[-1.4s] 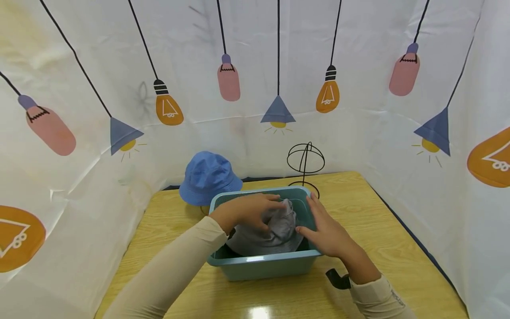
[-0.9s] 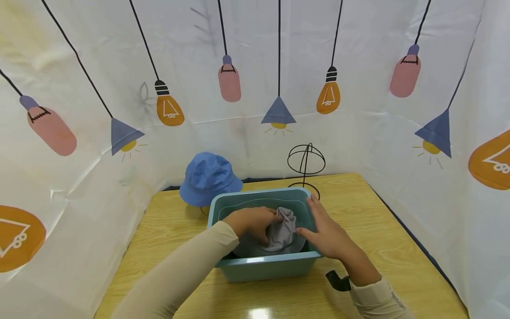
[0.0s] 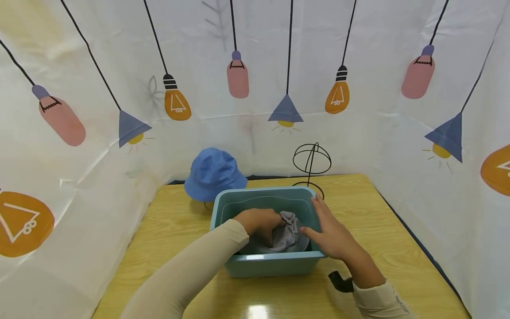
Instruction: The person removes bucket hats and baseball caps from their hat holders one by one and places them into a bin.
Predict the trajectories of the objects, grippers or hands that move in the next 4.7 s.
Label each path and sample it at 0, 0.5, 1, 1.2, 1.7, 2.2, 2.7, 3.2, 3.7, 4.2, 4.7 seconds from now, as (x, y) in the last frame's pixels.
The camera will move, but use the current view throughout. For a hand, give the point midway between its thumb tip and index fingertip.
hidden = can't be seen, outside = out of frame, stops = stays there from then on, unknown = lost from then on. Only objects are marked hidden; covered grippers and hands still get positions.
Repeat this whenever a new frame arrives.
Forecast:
gray bucket hat: (280, 237) (282, 238) (278, 235) (276, 237) (282, 238) (285, 239) (283, 238) (268, 235) stops
left hand: (278, 242) (277, 244) (284, 231) (289, 230) (285, 243) (285, 246) (288, 244) (284, 220) (263, 193) (250, 181) (229, 166)

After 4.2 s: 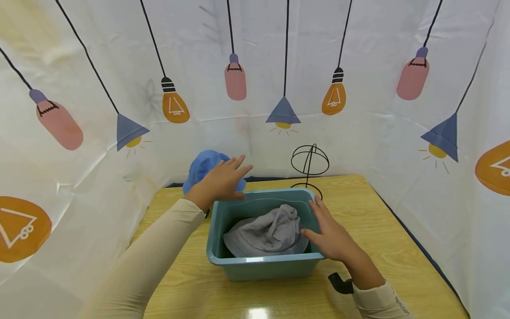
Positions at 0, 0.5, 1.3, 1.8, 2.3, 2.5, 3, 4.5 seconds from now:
blue bucket hat: (207, 167) (207, 167) (207, 167) (207, 167) (219, 175) (221, 175) (224, 175) hidden
left hand: (249, 182) (228, 168) (217, 167) (216, 166) (221, 167) (221, 167) (217, 165) unknown

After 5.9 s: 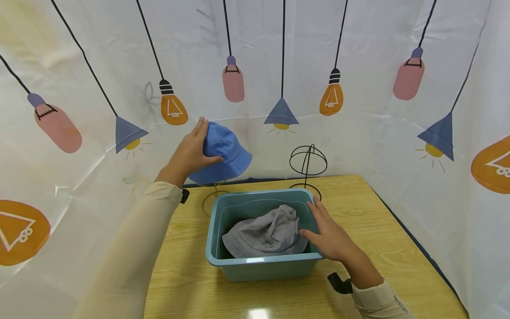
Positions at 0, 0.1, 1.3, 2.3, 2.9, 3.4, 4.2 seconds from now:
blue bucket hat: (221, 154) (224, 153) (248, 165) (261, 192) (263, 204) (265, 210) (268, 215)
left hand: (214, 138) (218, 138) (241, 148) (255, 173) (260, 182) (264, 188) (263, 196)

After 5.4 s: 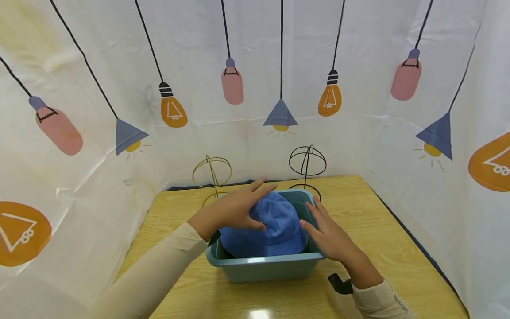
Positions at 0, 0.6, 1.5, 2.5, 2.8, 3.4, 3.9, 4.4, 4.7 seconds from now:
blue bucket hat: (269, 227) (273, 230) (276, 236) stops
left hand: (273, 210) (283, 224) (285, 237) (285, 247) stops

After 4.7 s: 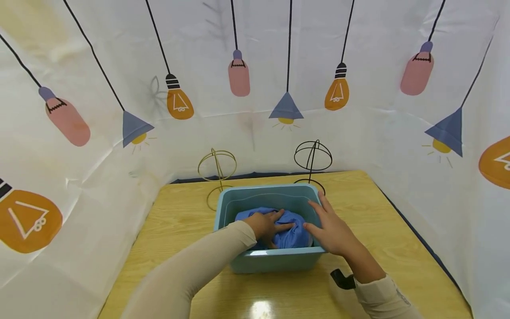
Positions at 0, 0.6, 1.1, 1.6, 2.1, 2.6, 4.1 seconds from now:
left hand: (290, 242) (293, 238) (268, 230) (271, 240) (276, 238) (278, 234) (290, 227)

